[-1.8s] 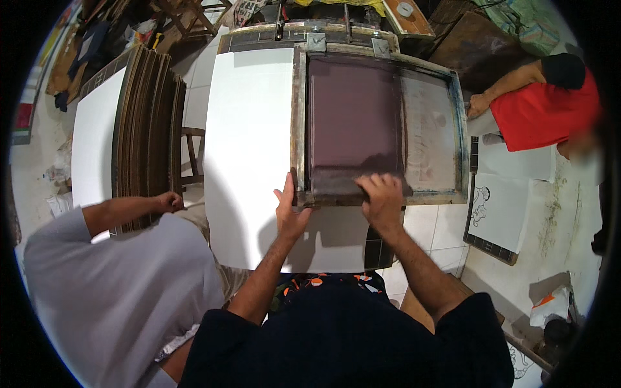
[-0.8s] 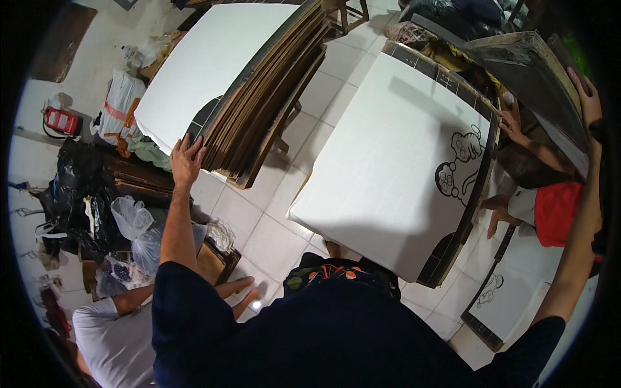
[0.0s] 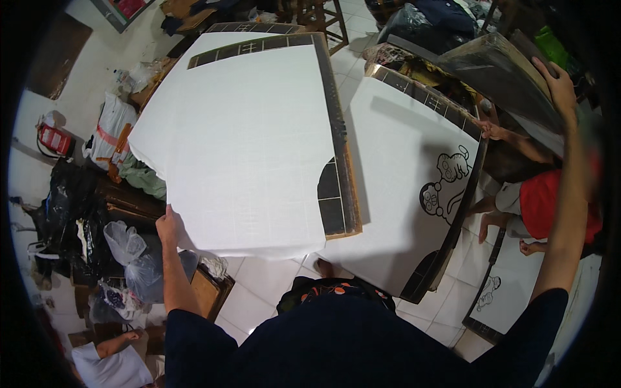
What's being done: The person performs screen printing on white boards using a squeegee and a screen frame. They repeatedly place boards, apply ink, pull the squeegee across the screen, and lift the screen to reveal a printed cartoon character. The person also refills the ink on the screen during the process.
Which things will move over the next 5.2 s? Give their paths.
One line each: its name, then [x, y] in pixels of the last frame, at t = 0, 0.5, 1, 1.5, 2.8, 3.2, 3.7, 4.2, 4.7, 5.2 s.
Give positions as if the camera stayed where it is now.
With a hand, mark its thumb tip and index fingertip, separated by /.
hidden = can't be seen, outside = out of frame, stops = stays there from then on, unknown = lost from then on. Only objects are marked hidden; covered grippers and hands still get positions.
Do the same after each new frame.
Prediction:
hinged wooden screen frame: [505, 82] [506, 82] [513, 86] [512, 88] [477, 167] [452, 177] stops
ink-stained squeegee: [534, 56] [517, 45] [526, 54] hidden [467, 187] [430, 201] [437, 176] [440, 152] [442, 143] [422, 214]
board with white fabric: [257, 150] [267, 144] [358, 182] [380, 181] [386, 174] stops
left hand: [170, 203]/[172, 216] [172, 209]/[175, 219] [261, 208]/[251, 213] [295, 212]/[272, 211] [396, 164]/[410, 171] [383, 208]/[372, 196] [381, 226]/[375, 189] [377, 232]/[372, 192] [379, 228]/[373, 190] [379, 219]/[376, 185]
right hand: [534, 58]/[550, 59] [518, 52]/[531, 55] [518, 51]/[534, 67] [520, 41]/[535, 55] [449, 181]/[469, 173] [420, 201]/[429, 195] [432, 177]/[437, 173] [439, 152]/[441, 144] [440, 149]/[441, 139] [423, 223]/[423, 210]

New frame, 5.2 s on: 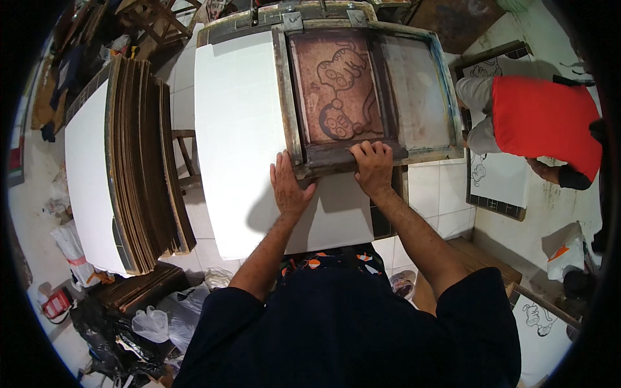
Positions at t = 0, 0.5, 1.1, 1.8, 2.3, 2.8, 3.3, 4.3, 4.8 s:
hinged wooden screen frame: [369, 92] [371, 95] [366, 92] [387, 78] outside outside outside outside outside
ink-stained squeegee: [355, 155] [358, 137] [330, 28] [384, 142] [400, 43] outside hidden hidden hidden
board with white fabric: [91, 173] [91, 173] [91, 173] [91, 173] [91, 173] [95, 186] [164, 184] [290, 142] [294, 135]
left hand: [313, 181]/[285, 153] [310, 178]/[280, 149] [307, 185]/[280, 156] [321, 166]/[268, 122] [123, 222]/[117, 216] [126, 259]/[120, 237] [141, 281]/[139, 291] [223, 228]/[206, 228] [228, 217]/[210, 224]
right hand: [361, 163]/[353, 151] [356, 139]/[355, 130] [333, 35]/[332, 23] [361, 151]/[387, 125] outside unknown

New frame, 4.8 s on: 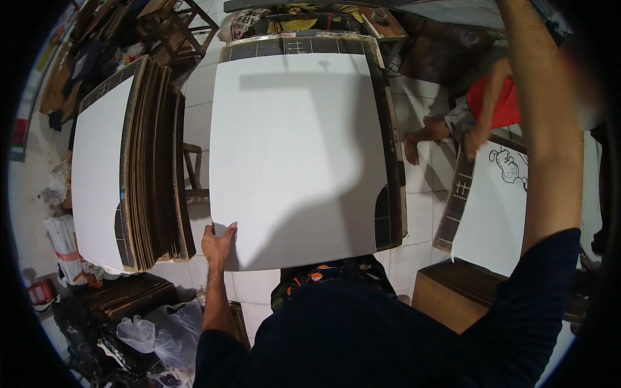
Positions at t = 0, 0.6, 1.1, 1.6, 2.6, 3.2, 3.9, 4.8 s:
hinged wooden screen frame: [437, 6] [462, 31] [378, 113] stops
ink-stained squeegee: hidden hidden [366, 161] [362, 161] [340, 63] [362, 172] [364, 158] [363, 175]
left hand: [235, 225]/[215, 232] [244, 204]/[214, 198] [296, 175]/[317, 174] [325, 198]/[297, 168] [322, 210]/[295, 176] [320, 196]/[296, 167] stops
right hand: outside outside [351, 166]/[363, 151] [357, 164]/[360, 155] [342, 68]/[341, 60] [366, 179]/[359, 166] [359, 158]/[360, 148] [368, 181]/[361, 165]

